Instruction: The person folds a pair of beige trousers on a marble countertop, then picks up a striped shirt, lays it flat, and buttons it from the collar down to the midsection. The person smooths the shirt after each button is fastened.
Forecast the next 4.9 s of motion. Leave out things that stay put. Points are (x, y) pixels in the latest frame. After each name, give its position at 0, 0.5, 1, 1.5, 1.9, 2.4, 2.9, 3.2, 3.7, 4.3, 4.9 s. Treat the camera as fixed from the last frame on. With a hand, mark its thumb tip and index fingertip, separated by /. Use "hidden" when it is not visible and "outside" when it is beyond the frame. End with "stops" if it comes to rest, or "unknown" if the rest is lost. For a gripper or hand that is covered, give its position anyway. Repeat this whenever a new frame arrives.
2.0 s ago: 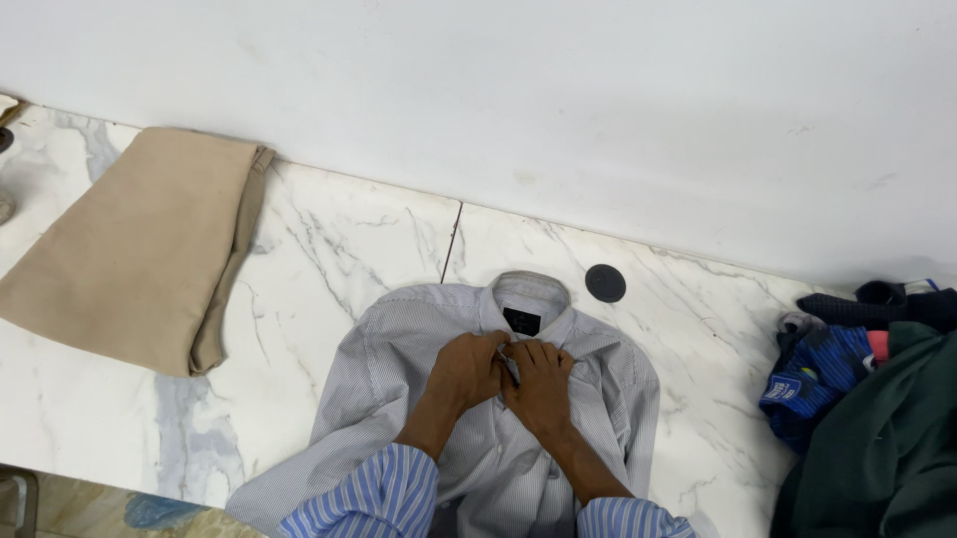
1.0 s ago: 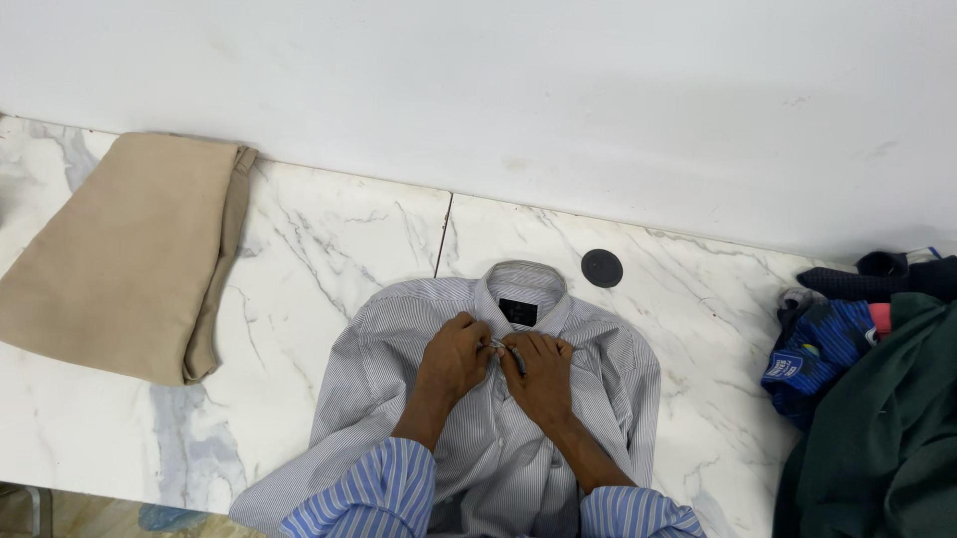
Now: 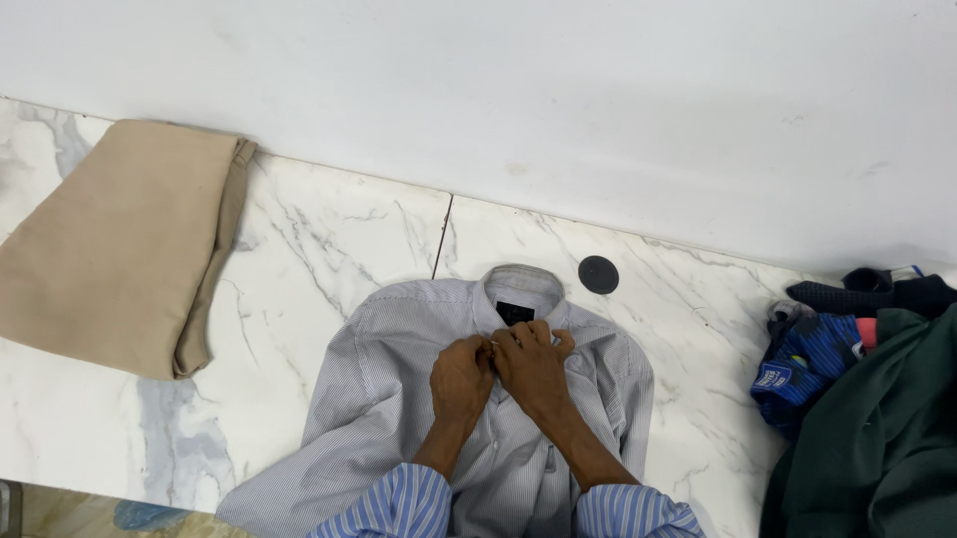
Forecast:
left hand: (484, 351)/(487, 350) (491, 348)/(484, 338) (486, 349)/(475, 319) (480, 350)/(473, 318) (485, 354)/(489, 326) (489, 348)/(489, 344) (487, 355)/(487, 349) (488, 351)/(491, 348) (489, 356)/(493, 350) (485, 367)/(488, 361) (481, 358)/(481, 326)
right hand: (495, 349)/(495, 339) (500, 351)/(496, 344) (498, 360)/(497, 347) (493, 356)/(497, 345) (499, 362)/(498, 347) (497, 351)/(498, 346) (494, 355)/(499, 349) (500, 352)/(502, 348) (499, 362)/(504, 351) (499, 363)/(503, 352) (569, 333)/(574, 311)

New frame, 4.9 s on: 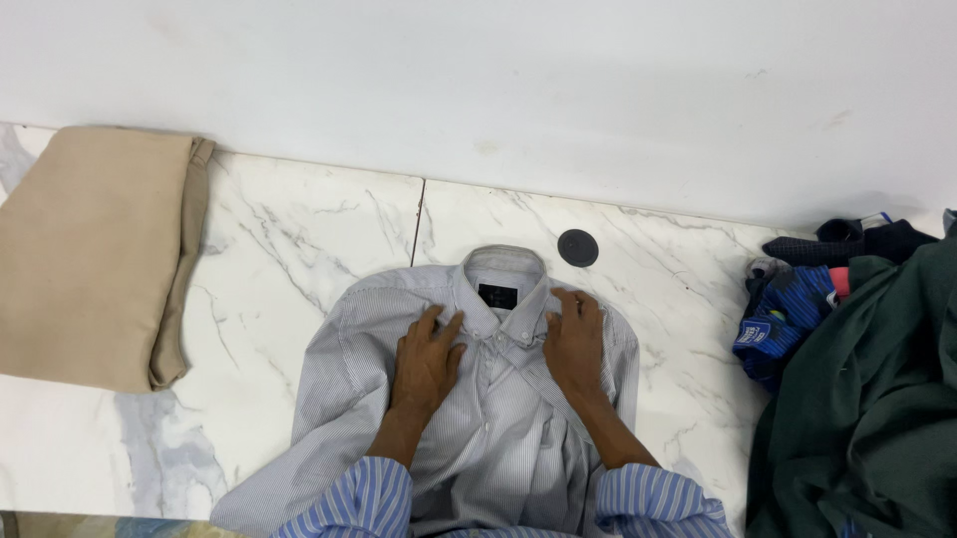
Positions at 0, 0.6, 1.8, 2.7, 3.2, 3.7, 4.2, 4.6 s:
grey striped button-down shirt: (471, 409) (473, 408) (477, 391) (490, 389) (494, 385) (488, 380) (474, 378) (473, 384)
left hand: (463, 347)/(462, 315) (422, 297)/(405, 270) (452, 302)/(432, 254) (497, 337)/(491, 302) (535, 358)/(526, 322) (516, 355)/(509, 319) (502, 349)/(500, 314) (460, 354)/(468, 324)
right hand: (550, 316)/(554, 294) (557, 311)/(580, 282) (561, 301)/(563, 279) (531, 349)/(550, 308) (588, 329)/(578, 318) (577, 331)/(569, 322) (530, 370)/(528, 358) (528, 371)/(535, 367)

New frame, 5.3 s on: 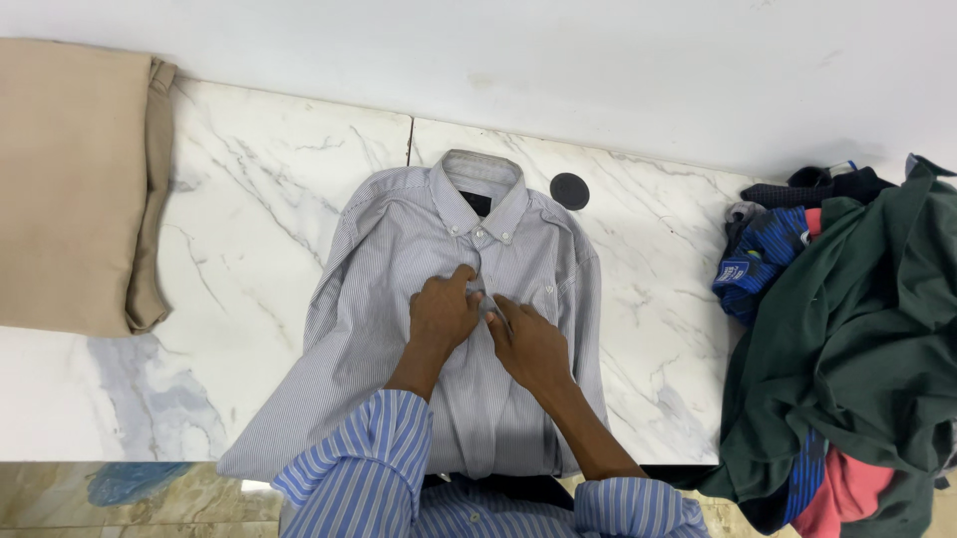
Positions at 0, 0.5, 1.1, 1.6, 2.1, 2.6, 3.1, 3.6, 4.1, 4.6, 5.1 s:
left hand: (478, 294)/(468, 274) (465, 324)/(463, 289) (469, 299)/(465, 283) (473, 288)/(465, 292) (470, 289)/(468, 292) (470, 287)/(466, 291) (469, 288)/(469, 292) (468, 287)/(469, 289) (471, 286)/(476, 281) (469, 294)/(466, 291) (474, 289)/(473, 295)
right hand: (490, 316)/(498, 297) (483, 295)/(501, 279) (491, 292)/(500, 290) (489, 290)/(502, 294) (478, 285)/(479, 297) (477, 283)/(473, 293) (477, 285)/(478, 292) (487, 289)/(478, 287) (474, 287)/(485, 289) (483, 289)/(481, 296) (478, 285)/(482, 307)

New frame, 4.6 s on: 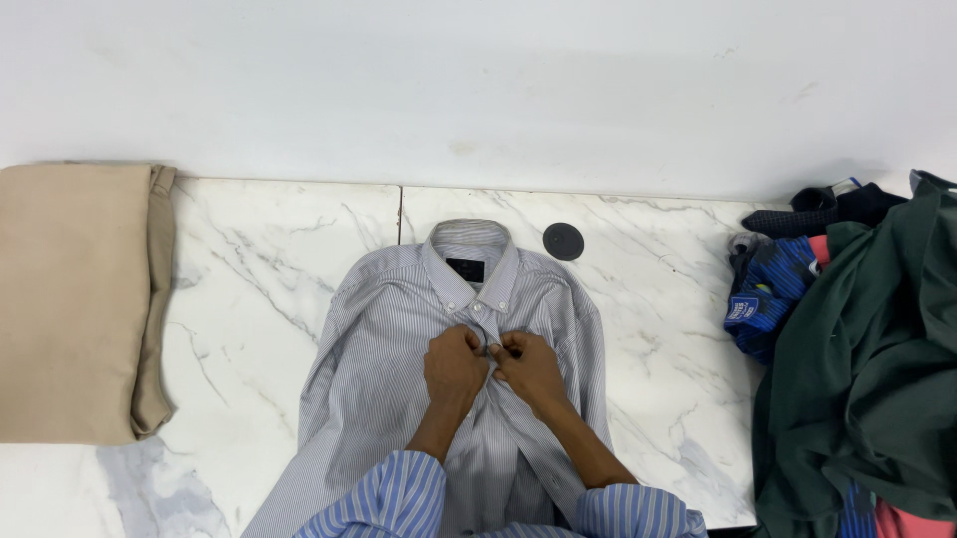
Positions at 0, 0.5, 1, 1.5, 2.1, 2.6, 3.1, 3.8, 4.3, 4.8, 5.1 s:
grey striped button-down shirt: (458, 392) (462, 392) (459, 391) (461, 391) (464, 390) (463, 390) (461, 387) (463, 385) (468, 379) (473, 370) (474, 362)
left hand: (479, 352)/(475, 349) (484, 346)/(484, 351) (486, 345)/(481, 352) (480, 347)/(482, 346) (494, 341)/(485, 350) (483, 344)/(480, 350) (481, 342)/(474, 332) (475, 351)/(465, 346) (469, 380)/(461, 343) (472, 356)/(465, 321) (473, 340)/(467, 306)
right hand: (493, 346)/(491, 353) (487, 343)/(493, 365) (485, 344)/(487, 360) (495, 346)/(489, 352) (489, 351)/(492, 349) (485, 351)/(490, 354) (492, 344)/(492, 348) (502, 357)/(503, 349) (488, 377)/(508, 335) (492, 355)/(514, 312) (493, 341)/(517, 298)

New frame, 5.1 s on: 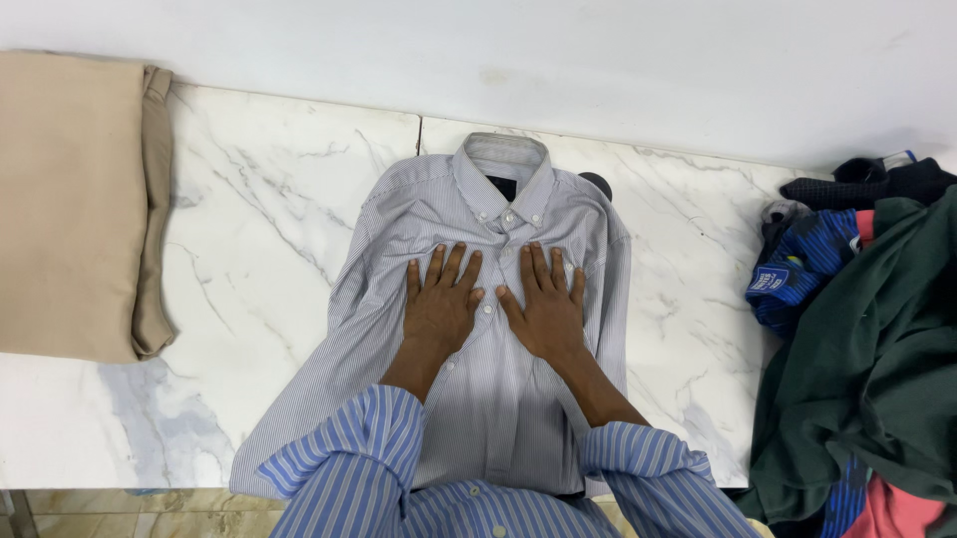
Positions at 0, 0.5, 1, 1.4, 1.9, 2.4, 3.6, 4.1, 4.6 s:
grey striped button-down shirt: (480, 311) (478, 312) (479, 324) (473, 333) (477, 343) (486, 348) (496, 338) (492, 340) (485, 350)
left hand: (480, 289)/(477, 253) (474, 318)/(480, 301) (476, 347)/(485, 332) (512, 345)/(502, 347) (503, 373)/(497, 350) (503, 378)/(512, 364) (507, 367)/(522, 361) (500, 381)/(511, 365) (503, 370)/(500, 378)
right hand: (501, 291)/(530, 249) (503, 308)/(530, 285) (534, 329)/(549, 325) (523, 341)/(532, 340) (519, 356)/(526, 360) (531, 270)/(537, 245) (529, 233)/(538, 230) (530, 281)/(547, 243) (518, 369)/(537, 353)

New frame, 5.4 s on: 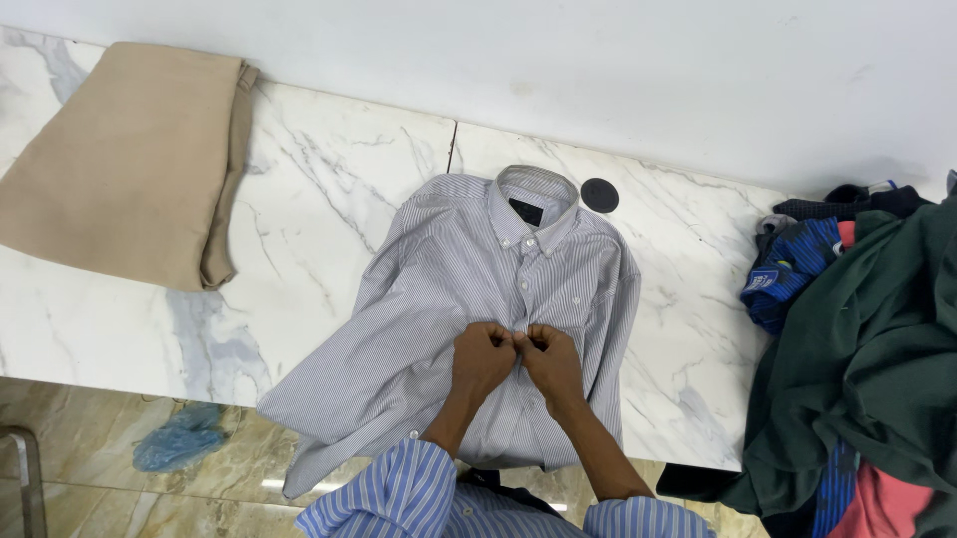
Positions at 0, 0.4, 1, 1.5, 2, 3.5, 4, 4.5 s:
grey striped button-down shirt: (490, 323) (492, 326) (489, 323) (488, 325) (486, 326) (490, 311) (489, 312) (496, 298)
left hand: (511, 339)/(511, 344) (506, 342)/(509, 344) (505, 340)/(507, 340) (506, 336)/(507, 339) (507, 341)/(499, 339) (464, 347)/(474, 318) (480, 341)/(478, 309) (496, 335)/(484, 282)
right hand: (516, 333)/(513, 341) (512, 340)/(511, 352) (524, 333)/(513, 347) (511, 345)/(511, 349) (508, 350)/(511, 347) (494, 365)/(520, 329) (493, 359)/(517, 318) (504, 321)/(527, 282)

